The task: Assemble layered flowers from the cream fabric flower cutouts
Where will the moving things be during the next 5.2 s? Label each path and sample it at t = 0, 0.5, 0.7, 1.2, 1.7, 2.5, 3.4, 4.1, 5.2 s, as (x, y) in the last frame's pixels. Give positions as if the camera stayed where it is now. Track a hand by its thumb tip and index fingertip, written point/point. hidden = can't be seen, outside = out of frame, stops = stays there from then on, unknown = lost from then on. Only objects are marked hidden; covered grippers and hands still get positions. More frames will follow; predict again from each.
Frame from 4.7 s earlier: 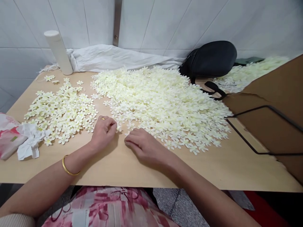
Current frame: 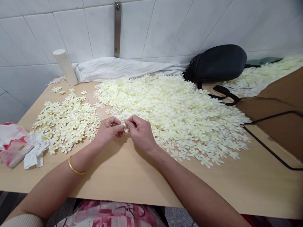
small stack of cream fabric flowers: (125, 125) (122, 124) (122, 123) (124, 125) (123, 119) (119, 121) (123, 122) (123, 122) (121, 126)
left hand: (125, 127)/(121, 127) (123, 122)/(117, 124) (126, 124)/(119, 125) (125, 124)/(119, 126) (123, 124)/(121, 126) (121, 121)/(119, 123) stops
right hand: (126, 122)/(127, 128) (125, 119)/(122, 118) (123, 122)/(123, 123) (123, 127)/(124, 126) (127, 122)/(123, 124) (125, 123)/(119, 117) (126, 122)/(125, 126) (124, 123)/(123, 119) (123, 125)/(126, 119)

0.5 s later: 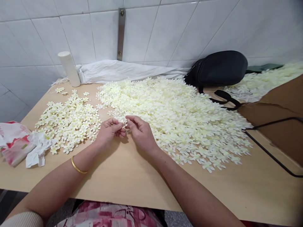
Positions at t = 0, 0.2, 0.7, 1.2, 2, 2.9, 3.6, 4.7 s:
right hand: (127, 121)/(124, 120) (125, 124)/(125, 124) (125, 128)/(126, 128) (130, 124)/(125, 126) (128, 124)/(122, 119) (129, 124)/(127, 127) (127, 125)/(125, 121) (126, 126)/(128, 121)

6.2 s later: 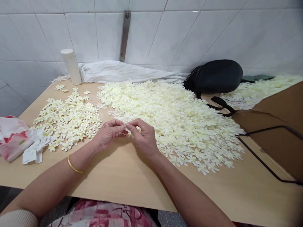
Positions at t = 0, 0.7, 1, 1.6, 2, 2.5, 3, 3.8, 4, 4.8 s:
small stack of cream fabric flowers: (127, 129) (124, 127) (122, 129) (121, 130) (120, 130) (119, 130) (117, 134) (118, 130) (120, 134) (120, 133)
cream fabric flower cutout: hidden hidden (129, 123) (159, 130) hidden hidden hidden hidden hidden hidden
left hand: (127, 127)/(123, 127) (124, 125)/(120, 124) (122, 127)/(119, 126) (121, 129)/(119, 127) (118, 128)/(118, 127) (119, 129)/(117, 127) (117, 134)/(116, 131) (119, 135)/(116, 136) (120, 138)/(117, 139) (122, 134)/(118, 140)
right hand: (129, 124)/(128, 131) (130, 124)/(130, 128) (132, 123)/(132, 126) (164, 128)/(163, 132) (167, 136)/(162, 138) (146, 138)/(142, 144) (113, 134)/(115, 131) (118, 130)/(120, 132) (117, 134)/(122, 136) (119, 130)/(123, 137)

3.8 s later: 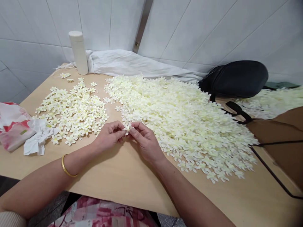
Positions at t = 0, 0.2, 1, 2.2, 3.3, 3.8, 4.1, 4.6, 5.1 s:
small stack of cream fabric flowers: (127, 128) (129, 132) (130, 131) (125, 130) (127, 150) stops
cream fabric flower cutout: hidden hidden hidden hidden (130, 129) (128, 129) (129, 129) (151, 122) (180, 137)
left hand: (128, 133)/(125, 134) (129, 136)/(126, 137) (133, 132)/(127, 139) (129, 125)/(124, 133) (131, 140)/(124, 142) (130, 132)/(127, 135) (127, 131)/(123, 134) (129, 129)/(124, 132) (131, 130)/(125, 134)
right hand: (129, 128)/(129, 129) (127, 132)/(131, 134) (130, 129)/(133, 136) (130, 132)/(123, 133) (135, 128)/(131, 131) (133, 126)/(129, 125) (131, 127)/(132, 132) (155, 122)/(155, 127) (186, 135)/(186, 139)

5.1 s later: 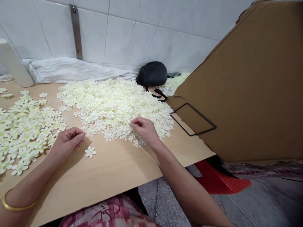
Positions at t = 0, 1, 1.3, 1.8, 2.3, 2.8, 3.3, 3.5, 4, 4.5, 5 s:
small stack of cream fabric flowers: (90, 152) (86, 134) (83, 134) (83, 137) (85, 136) (84, 140) (88, 149) stops
cream fabric flower cutout: hidden hidden hidden hidden hidden (88, 131) (86, 136) stops
left hand: (87, 135)/(84, 140) (82, 131)/(85, 139) (82, 130)/(86, 137) (83, 131)/(84, 137) (87, 136)/(87, 138) (84, 140)/(84, 143) (85, 134)/(84, 140) (85, 136)/(84, 140) (84, 133)/(83, 139) (81, 140)/(80, 143) (86, 135)/(85, 139)
right hand: (130, 124)/(132, 126) (88, 135)/(89, 137) (86, 136)/(86, 138) (90, 136)/(82, 139) (91, 135)/(87, 138) (91, 129)/(91, 135) (93, 135)/(87, 139) (93, 134)/(87, 138) (92, 135)/(86, 139) (95, 129)/(91, 133) (90, 136)/(86, 140)

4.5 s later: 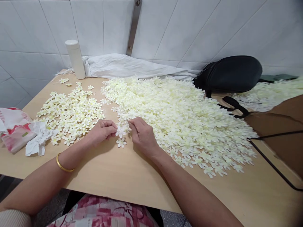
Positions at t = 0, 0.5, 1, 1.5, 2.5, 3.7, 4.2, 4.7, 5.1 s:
small stack of cream fabric flowers: (121, 143) (121, 143) (121, 143) (121, 143) (121, 143) (121, 143) (122, 139) (120, 129) (126, 127)
cream fabric flower cutout: (121, 131) (122, 130) (122, 129) (145, 110) hidden hidden hidden hidden hidden
left hand: (117, 132)/(116, 134) (123, 129)/(121, 132) (122, 129)/(121, 134) (121, 126)/(119, 126) (119, 127)/(118, 132) (118, 125)/(115, 131) (117, 126)/(116, 131) (121, 127)/(120, 129) (123, 125)/(119, 128)
right hand: (132, 125)/(127, 128) (127, 131)/(121, 133) (125, 125)/(123, 128) (151, 109)/(150, 114) (126, 134)/(127, 133) (160, 114)/(155, 118) (122, 138)/(125, 142) (122, 131)/(121, 122) (125, 126)/(128, 130)

